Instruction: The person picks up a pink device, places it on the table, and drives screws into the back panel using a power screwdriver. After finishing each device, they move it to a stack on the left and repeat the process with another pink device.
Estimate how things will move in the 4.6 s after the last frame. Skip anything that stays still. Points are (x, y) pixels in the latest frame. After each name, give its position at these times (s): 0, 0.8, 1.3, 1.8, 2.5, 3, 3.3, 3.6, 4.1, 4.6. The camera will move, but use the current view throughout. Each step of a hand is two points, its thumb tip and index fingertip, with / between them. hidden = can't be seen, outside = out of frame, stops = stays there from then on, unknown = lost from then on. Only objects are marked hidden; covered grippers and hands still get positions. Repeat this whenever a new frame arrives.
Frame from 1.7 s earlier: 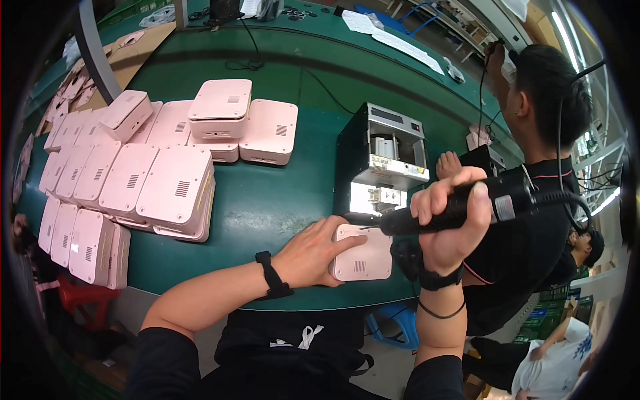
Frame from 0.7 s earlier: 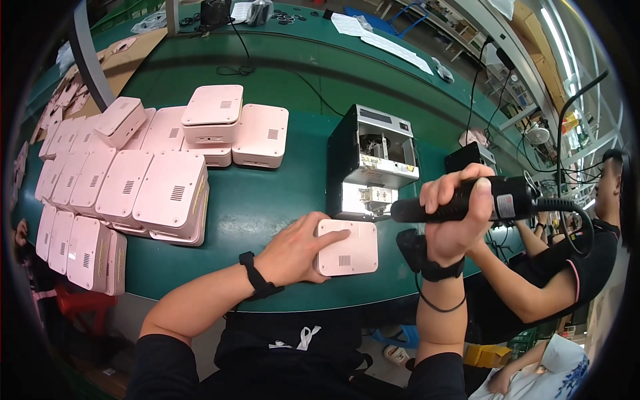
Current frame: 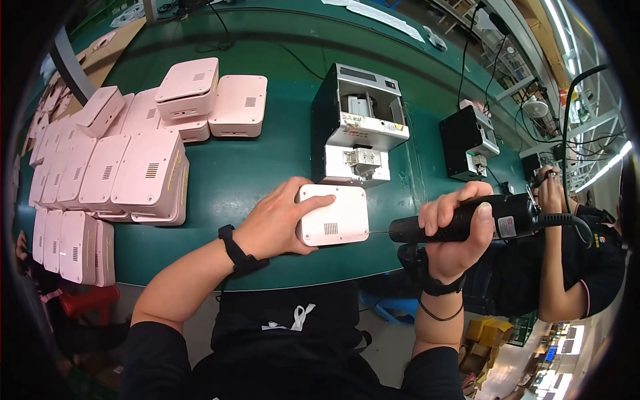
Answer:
black power screwdriver: (465, 221) (474, 170) (449, 227) (430, 236) (448, 191) (393, 244) (385, 246) (507, 271) (474, 272) (458, 268)
pink device: (333, 215) (333, 214) (331, 212) (330, 213) (334, 214) (333, 214) (331, 213) (298, 235) (307, 16) (355, 37)
left hand: (310, 243)/(331, 200) (310, 243)/(332, 201) (313, 242)/(333, 198) (313, 243)/(333, 198) (314, 243)/(335, 199) (317, 241)/(337, 198) (317, 241)/(336, 198) (284, 257)/(292, 206) (267, 27)/(291, 41) (222, 93)/(196, 63)
right hand: (489, 204)/(464, 193) (500, 150)/(475, 138) (487, 212)/(454, 197) (448, 233)/(422, 208) (482, 163)/(445, 152) (417, 256)/(393, 208) (419, 256)/(390, 213) (564, 298)/(541, 253) (513, 283)/(483, 249) (498, 270)/(467, 248)

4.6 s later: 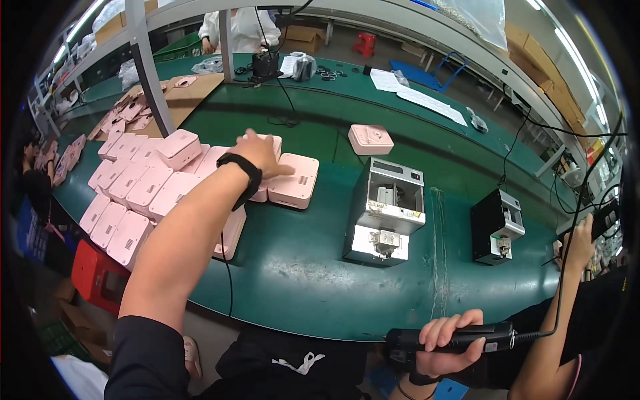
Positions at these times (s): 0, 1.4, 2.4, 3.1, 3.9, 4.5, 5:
black power screwdriver: (452, 338) (452, 261) (447, 228) (416, 242) (445, 235) (399, 241) (410, 242)
pink device: (264, 150) (344, 284) (346, 287) (345, 284) (364, 287) (355, 285) (356, 284)
left hand: (283, 168)/(265, 137) (326, 307)/(350, 272) (329, 311)/(352, 276) (331, 310)/(353, 275) (348, 312)/(370, 276) (344, 311)/(365, 277) (345, 306)/(362, 269)
right hand: (489, 341)/(465, 321) (466, 237)/(453, 236) (468, 206)/(452, 206) (427, 223)/(415, 223) (459, 212)/(444, 211) (411, 228)/(399, 222) (439, 231)/(426, 213)

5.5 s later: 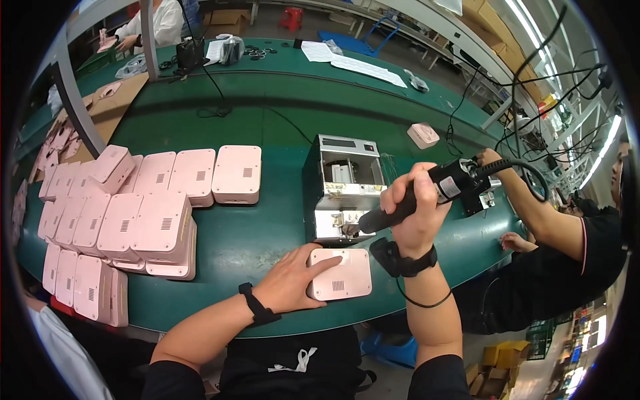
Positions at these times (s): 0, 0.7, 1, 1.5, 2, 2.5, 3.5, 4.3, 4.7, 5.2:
black power screwdriver: (420, 197) (436, 261) (430, 263) (419, 203) (420, 280) (423, 269) (364, 298) (467, 374) (444, 357) (433, 337)
pink device: (340, 274) (334, 267) (332, 267) (333, 270) (334, 266) (334, 266) (341, 265) (376, 291) (410, 162) (411, 121)
left hand: (322, 300)/(340, 257) (315, 294)/(333, 252) (314, 293)/(331, 252) (315, 294)/(333, 255) (317, 293)/(333, 253) (315, 292)/(332, 253) (321, 291)/(335, 253) (362, 288)/(365, 286) (399, 242)/(400, 247) (268, 181)/(246, 149)
right hand: (431, 172)/(418, 170) (448, 249)/(433, 242) (438, 253)/(424, 247) (428, 184)/(413, 182) (440, 274)/(420, 257) (443, 261)/(422, 247) (378, 306)/(373, 274) outside/(454, 374) (450, 366)/(435, 349) (421, 349)/(406, 334)

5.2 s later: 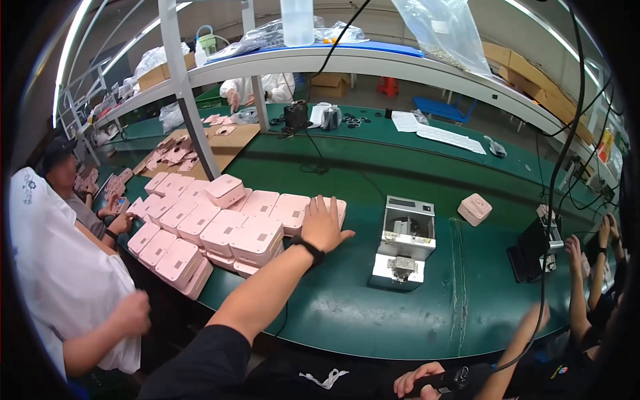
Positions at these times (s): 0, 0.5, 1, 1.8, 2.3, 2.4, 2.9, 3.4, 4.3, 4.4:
black power screwdriver: (445, 383) (443, 382) (470, 270) (444, 275) (431, 274) (433, 270) (451, 249) (432, 265) (430, 265) (422, 266)
pink device: (330, 213) (339, 298) (361, 310) (364, 310) (363, 309) (365, 310) (373, 309) (381, 307) (393, 310) (392, 310)
left hand: (352, 230)/(339, 202) (328, 321)/(345, 289) (342, 334)/(364, 297) (345, 332)/(367, 298) stops
right hand: (429, 390)/(423, 375) (447, 384)/(447, 368) (482, 251)/(476, 250) (450, 256)/(444, 256) (431, 262)/(429, 260) (431, 257)/(429, 256) (459, 231)/(452, 232) (437, 249)/(431, 249) (442, 247)/(432, 246) (431, 249)/(423, 248)

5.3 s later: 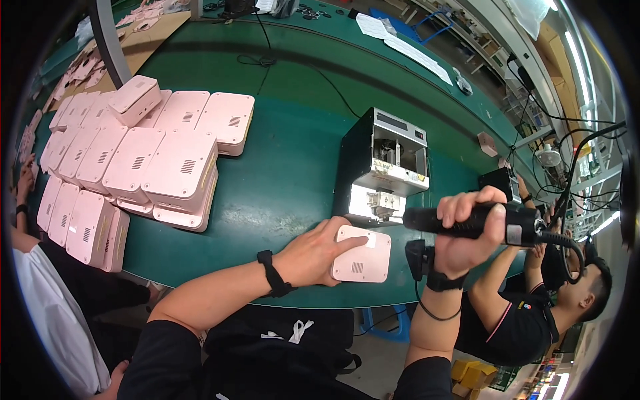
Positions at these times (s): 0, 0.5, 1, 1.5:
black power screwdriver: (472, 222) (469, 280) (463, 280) (457, 280)
right hand: (503, 210)/(481, 197) (500, 267)/(479, 255) unknown

